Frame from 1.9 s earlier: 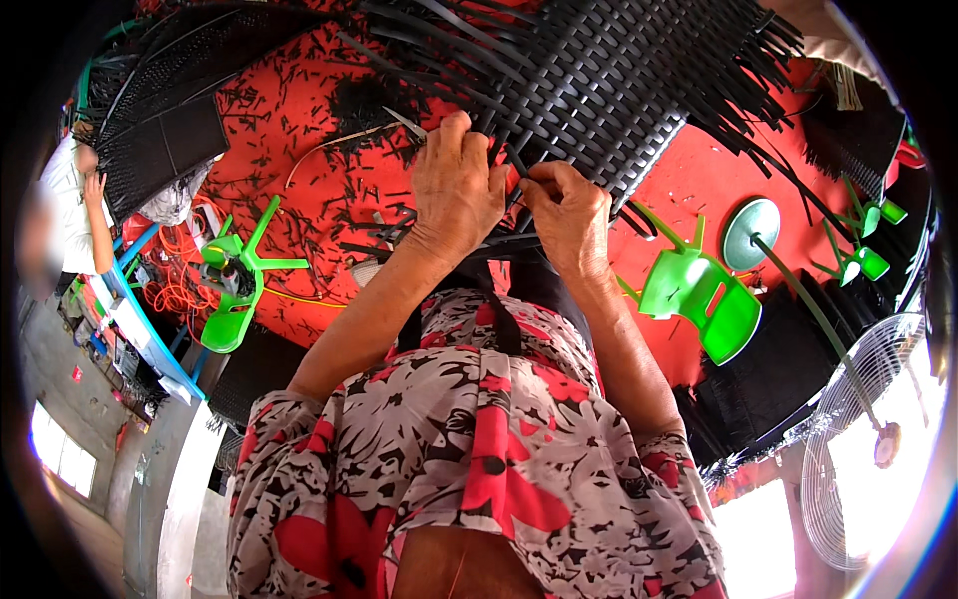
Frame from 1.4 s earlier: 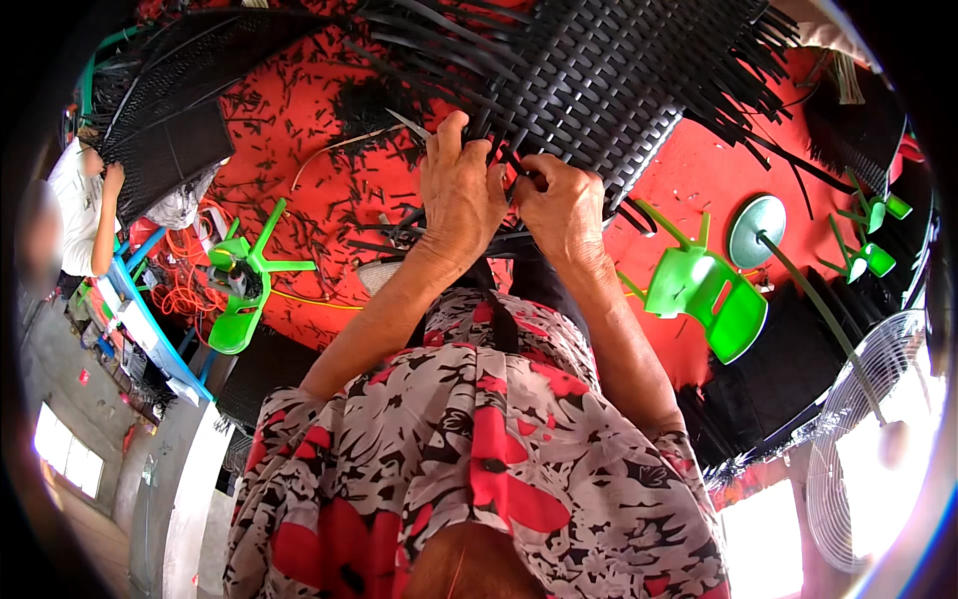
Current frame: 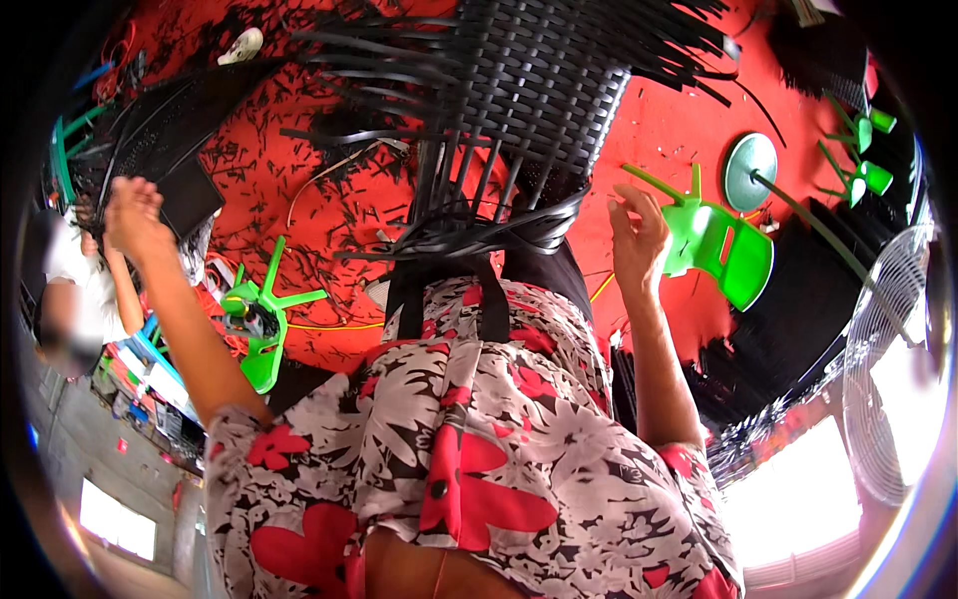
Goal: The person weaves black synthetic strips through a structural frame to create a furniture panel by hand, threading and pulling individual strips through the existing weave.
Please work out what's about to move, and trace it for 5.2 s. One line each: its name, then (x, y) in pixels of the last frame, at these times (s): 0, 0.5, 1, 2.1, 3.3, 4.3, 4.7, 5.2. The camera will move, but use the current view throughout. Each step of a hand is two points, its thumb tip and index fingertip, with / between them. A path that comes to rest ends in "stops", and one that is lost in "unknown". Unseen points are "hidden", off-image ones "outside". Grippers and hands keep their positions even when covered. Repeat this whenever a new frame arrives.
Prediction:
black synthetic weaving strip: (359, 138) (475, 140) (458, 136) hidden hidden hidden hidden hidden
black synthetic weaving strip: hidden hidden hidden (463, 261) (556, 195) (513, 157) (509, 156) (520, 159)
left hand: (133, 177)/(147, 174) (391, 101)/(391, 102) (380, 119)/(372, 126) (400, 291)/(391, 297) (512, 191)/(521, 167) (499, 190)/(504, 177) (494, 190)/(497, 180) (501, 171)/(501, 169)
right hand: (614, 202)/(617, 189) (570, 175)/(581, 171) (558, 193)/(555, 170) (541, 237)/(542, 226) (562, 210)/(556, 198) (524, 158)/(512, 151) (523, 157)/(514, 153) (536, 171)/(533, 167)

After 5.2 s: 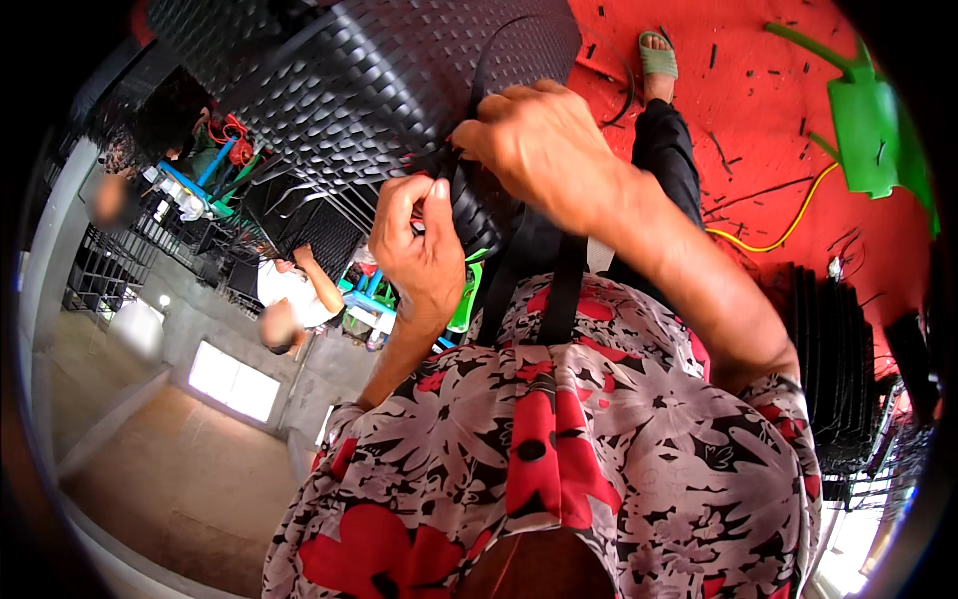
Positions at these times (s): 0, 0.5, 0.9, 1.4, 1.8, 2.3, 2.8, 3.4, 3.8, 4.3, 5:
black synthetic weaving strip: (452, 159) (408, 328) (510, 160) (448, 163) (479, 141) (434, 182) (464, 140) (431, 152) (470, 101) (462, 62) (459, 71)
left hand: (435, 187)/(430, 187) (361, 343)/(348, 336) (451, 176)/(452, 156) (425, 219)/(418, 215) (447, 171)/(441, 150) (420, 212)/(412, 211) (440, 163)/(437, 145) (412, 176)/(390, 170) (441, 113)/(440, 117) (455, 72)/(452, 60) (457, 59)/(457, 78)
right hand: (482, 159)/(483, 151) (447, 321)/(429, 321) (524, 179)/(540, 187) (464, 210)/(432, 193) (489, 154)/(500, 153) (441, 208)/(425, 191) (466, 154)/(472, 145) (443, 167)/(450, 155) (462, 119)/(481, 107) (454, 84)/(460, 77) (451, 95)/(451, 71)

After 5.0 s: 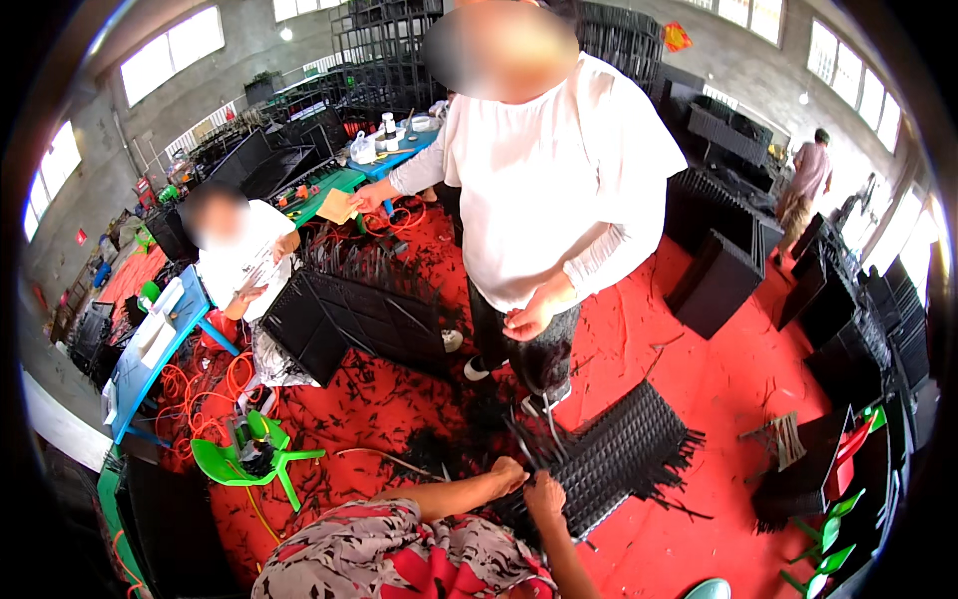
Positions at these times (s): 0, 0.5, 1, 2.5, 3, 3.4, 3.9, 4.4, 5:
black synthetic weaving strip: (530, 478) (545, 488) (542, 497) (542, 491) (536, 487) hidden hidden hidden hidden
black synthetic weaving strip: hidden hidden hidden hidden hidden (541, 515) (469, 442) (489, 500) (501, 511)
left hand: (528, 472)/(522, 476) (511, 433)/(508, 436) (508, 443)/(508, 444) (520, 439)/(519, 440) (508, 447)/(505, 444) (551, 501)/(553, 495) (475, 444)/(464, 442) (471, 486)/(465, 481) (488, 500)/(497, 502)
right hand: (528, 481)/(539, 478) (568, 542)/(566, 542) (584, 536)/(587, 530) (571, 521)/(573, 530) (570, 530)/(577, 532) (562, 529)/(556, 524) (488, 465)/(497, 450) (512, 517)/(529, 495) (501, 532)/(504, 528)

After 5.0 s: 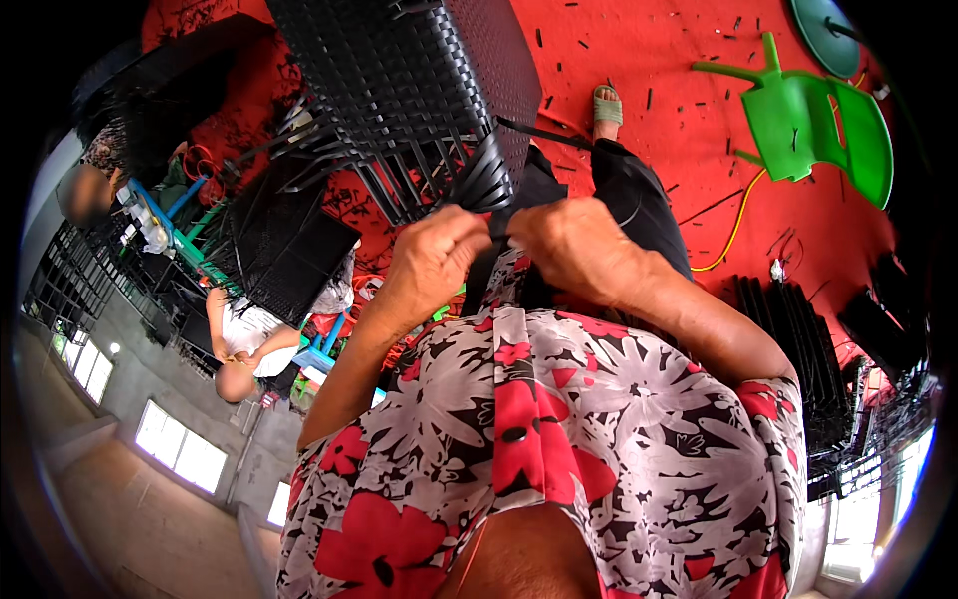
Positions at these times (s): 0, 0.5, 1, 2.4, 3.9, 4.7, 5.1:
black synthetic weaving strip: (498, 228) (509, 139) (498, 139) (437, 175) (451, 151) (455, 132) (450, 121)
left hand: (474, 243)/(483, 230) (471, 162)/(470, 149) (474, 143)/(473, 139) (425, 180)/(420, 175) (437, 153)/(418, 155) (451, 134)/(440, 133) (451, 126)/(441, 114)
right hand: (530, 243)/(527, 234) (527, 138)/(535, 144) (512, 138)/(520, 135) (447, 182)/(443, 168) (468, 141)/(468, 135) (447, 134)/(449, 127) (456, 126)/(447, 129)

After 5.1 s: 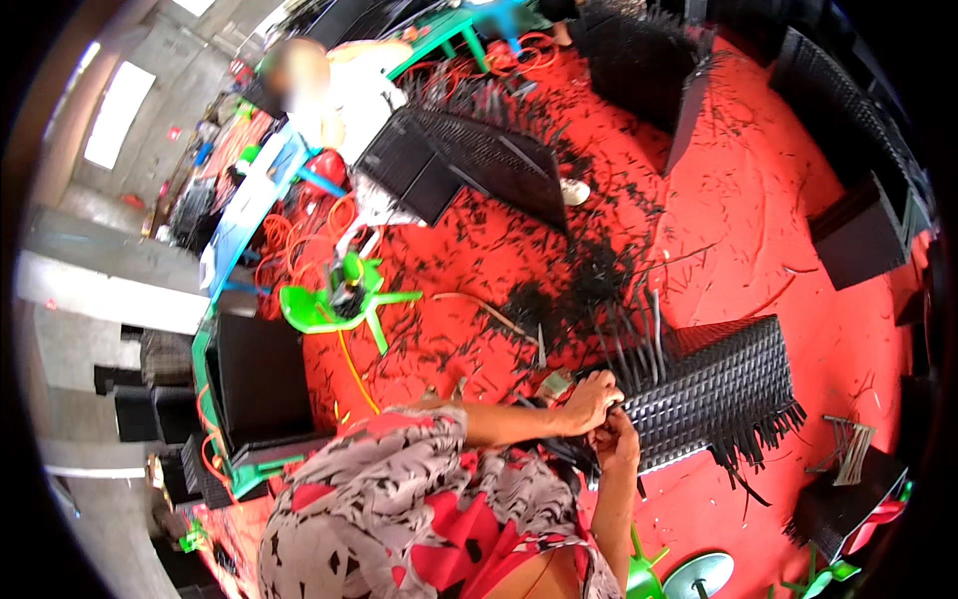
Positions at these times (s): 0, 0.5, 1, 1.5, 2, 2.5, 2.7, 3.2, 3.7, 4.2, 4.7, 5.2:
black synthetic weaving strip: (612, 409) (609, 394) (601, 393) (607, 366) (586, 408) (612, 410) (608, 411) (606, 401) (603, 426) (599, 429) (589, 389) (597, 396)
left hand: (606, 406)/(615, 401) (596, 398)/(603, 396) (593, 397)/(600, 398) (602, 340)/(601, 338) (582, 382)/(581, 390) (605, 393)/(602, 394) (605, 391)/(603, 391) (605, 387)/(607, 386) (537, 299)/(536, 308) (598, 370)/(598, 372) (577, 352)/(574, 350) (591, 377)/(581, 384)
right hand: (612, 417)/(608, 409) (607, 412)/(605, 402) (600, 415)/(600, 405) (615, 404)/(620, 393) (574, 438)/(589, 429) (619, 408)/(618, 419) (617, 408)/(617, 420) (610, 395)/(614, 407) (634, 463)/(650, 458) (625, 479)/(631, 476) (599, 426)/(613, 417) (605, 424)/(610, 419)

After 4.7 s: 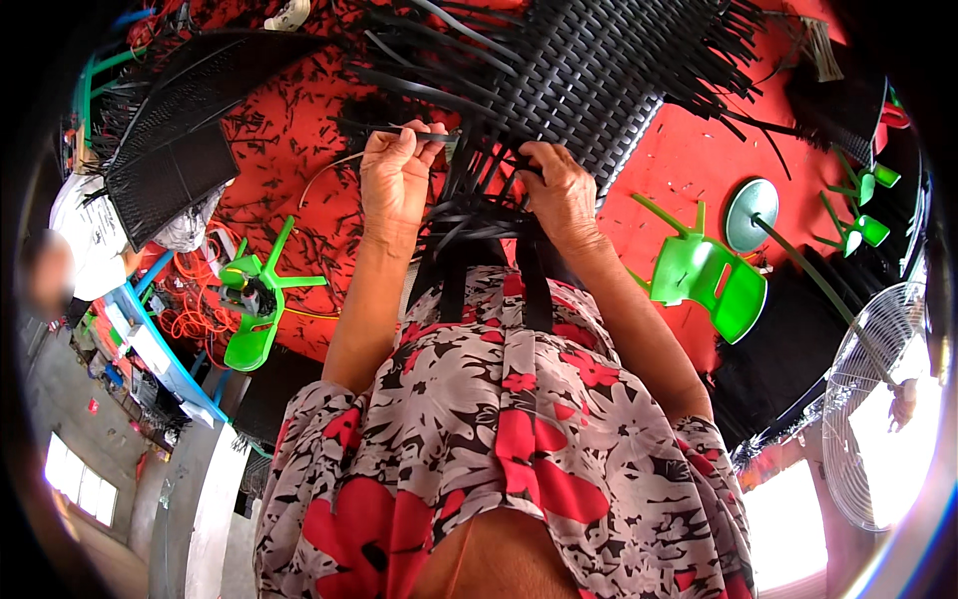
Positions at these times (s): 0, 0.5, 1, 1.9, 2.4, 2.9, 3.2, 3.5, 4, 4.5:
black synthetic weaving strip: (472, 145) (495, 137) (508, 135) (532, 141) (514, 146) (491, 135) hidden hidden hidden hidden
black synthetic weaving strip: hidden hidden hidden hidden hidden (540, 193) (548, 198) (545, 182) (519, 204) (555, 254)
left hand: (407, 132)/(401, 133) (466, 127)/(465, 143) (469, 117)/(473, 120) (498, 111)/(501, 116) (460, 121)/(458, 128) (533, 178)/(527, 178) (540, 182)/(534, 181) (536, 182)/(531, 173) (466, 235)/(455, 235) (544, 268)/(539, 261)
right hand: (522, 174)/(527, 152) (528, 165)/(529, 155) (520, 152)/(528, 158) (561, 171)/(560, 156) (594, 149)/(594, 155) (586, 219)/(582, 218) (581, 194)/(580, 188) (558, 179)/(548, 168) (590, 206)/(587, 196) (571, 262)/(557, 255)

